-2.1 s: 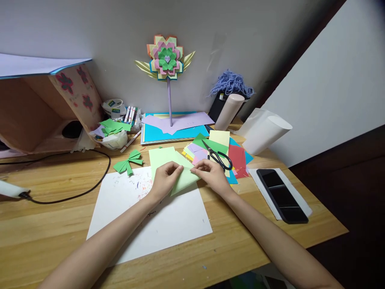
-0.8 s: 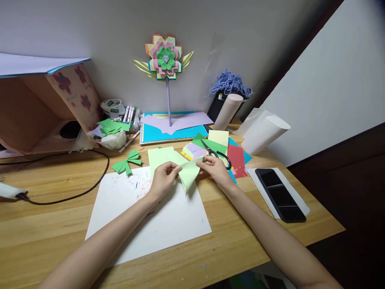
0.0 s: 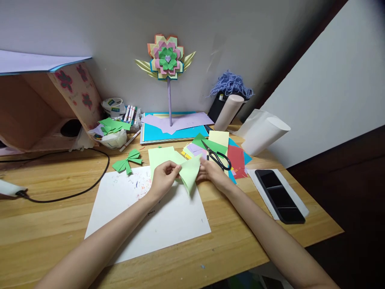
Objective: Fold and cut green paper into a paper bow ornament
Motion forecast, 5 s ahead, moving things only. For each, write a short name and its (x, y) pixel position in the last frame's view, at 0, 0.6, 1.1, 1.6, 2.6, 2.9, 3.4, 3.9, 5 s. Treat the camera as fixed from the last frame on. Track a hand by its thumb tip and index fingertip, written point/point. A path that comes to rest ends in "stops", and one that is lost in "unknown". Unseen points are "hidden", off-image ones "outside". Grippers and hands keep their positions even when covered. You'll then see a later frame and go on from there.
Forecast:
light green folded paper square: (190, 173) (189, 170) (185, 169) (187, 171) (185, 165) (186, 166) (184, 165) (187, 172) (188, 157)
left hand: (183, 166)/(180, 171) (180, 165)/(178, 170) (176, 162)/(175, 167) (179, 164)/(177, 169) (191, 176)/(189, 178) (191, 176)/(188, 180) (190, 177)/(187, 180) (191, 182)/(189, 187) (170, 154)/(171, 159)
right hand: (198, 160)/(192, 168) (187, 179)/(182, 177) (187, 189)/(186, 186) (189, 190)/(185, 185) (206, 156)/(205, 161) (190, 175)/(188, 176) (209, 155)/(210, 158) (194, 175)/(198, 179) (204, 161)/(203, 162)

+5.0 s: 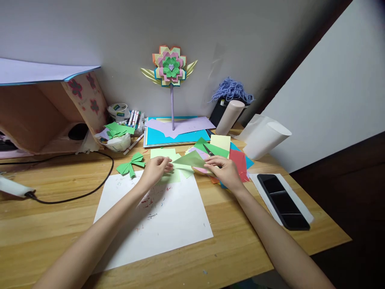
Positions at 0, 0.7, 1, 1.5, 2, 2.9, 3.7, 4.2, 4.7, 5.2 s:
light green folded paper square: (191, 161) (181, 171) (182, 174) (186, 172) (189, 168) (187, 172) (186, 173) (187, 172) (188, 172) (187, 179)
left hand: (173, 158)/(173, 162) (181, 168)/(180, 166) (182, 169)/(181, 166) (183, 172)/(186, 169) (175, 160)/(188, 167) (185, 170)/(184, 172) (185, 170)/(182, 174) (181, 167)/(179, 176) (179, 166)/(175, 177) (186, 176)/(184, 178)
right hand: (206, 165)/(205, 166) (195, 172)/(199, 168) (199, 179)/(189, 174) (194, 180)/(192, 178) (195, 170)/(193, 170) (197, 169)/(199, 164) (197, 169)/(199, 169) (197, 169)/(200, 168) (197, 170)/(200, 168) (195, 173)/(197, 173)

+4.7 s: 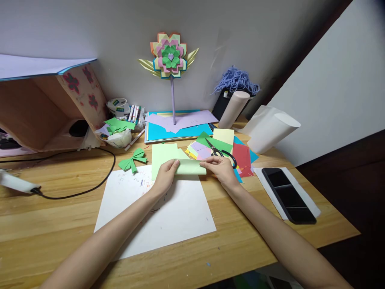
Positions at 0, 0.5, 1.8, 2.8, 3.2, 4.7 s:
light green folded paper square: (190, 167) (189, 174) (191, 173) (191, 173) (194, 190) (190, 173)
left hand: (180, 161)/(176, 172) (187, 171)/(186, 173) (185, 167)/(185, 174) (188, 168)/(185, 175) (192, 171)/(187, 176) (187, 168)/(185, 172)
right hand: (199, 164)/(202, 162) (197, 168)/(199, 167) (190, 175)/(190, 173) (195, 166)/(197, 170) (191, 177)/(192, 181) (202, 162)/(202, 162)

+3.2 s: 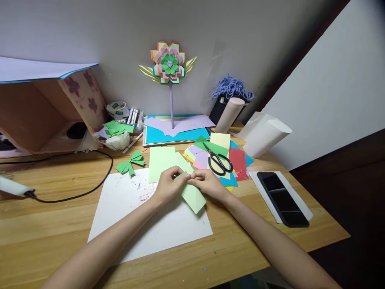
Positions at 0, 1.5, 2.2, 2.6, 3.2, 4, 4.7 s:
light green folded paper square: (191, 193) (187, 177) (185, 173) (188, 172) (188, 172) (186, 178) (185, 166)
left hand: (189, 174)/(184, 180) (184, 171)/(182, 175) (181, 168)/(180, 170) (193, 183)/(188, 165) (182, 171)/(188, 168) (187, 176)/(185, 171) (183, 172)/(186, 169)
right hand: (188, 180)/(189, 184) (199, 165)/(200, 166) (194, 174)/(193, 176) (196, 173)/(201, 177) (198, 166)/(203, 174) (203, 168)/(192, 168) (194, 170)/(191, 172)

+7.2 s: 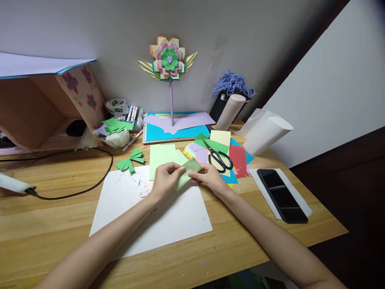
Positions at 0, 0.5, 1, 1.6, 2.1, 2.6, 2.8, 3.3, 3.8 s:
right hand: (189, 174)/(189, 172) (188, 175)/(187, 173) (189, 178)/(188, 173) (192, 175)/(191, 173) (196, 169)/(199, 172) (196, 173)/(194, 173) (192, 176)/(193, 179) (189, 172)/(190, 174) (191, 171)/(192, 172)

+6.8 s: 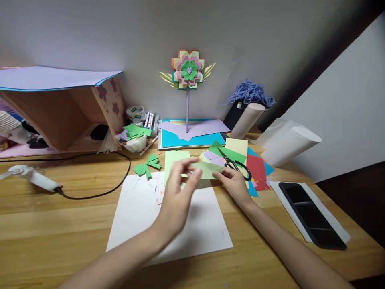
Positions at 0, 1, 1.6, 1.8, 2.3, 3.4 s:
light green folded paper square: (207, 170) (202, 168) (201, 171) (200, 171) (205, 175) (202, 183)
left hand: (193, 169)/(190, 163) (196, 172)/(200, 182) (199, 177)/(203, 193) (198, 177)/(203, 192) (200, 178)/(204, 189) (195, 181)/(199, 200)
right hand: (215, 172)/(219, 179) (217, 172)/(222, 166) (218, 174)/(219, 166) (220, 174)/(218, 169) (213, 182)/(209, 182) (214, 193)/(201, 186)

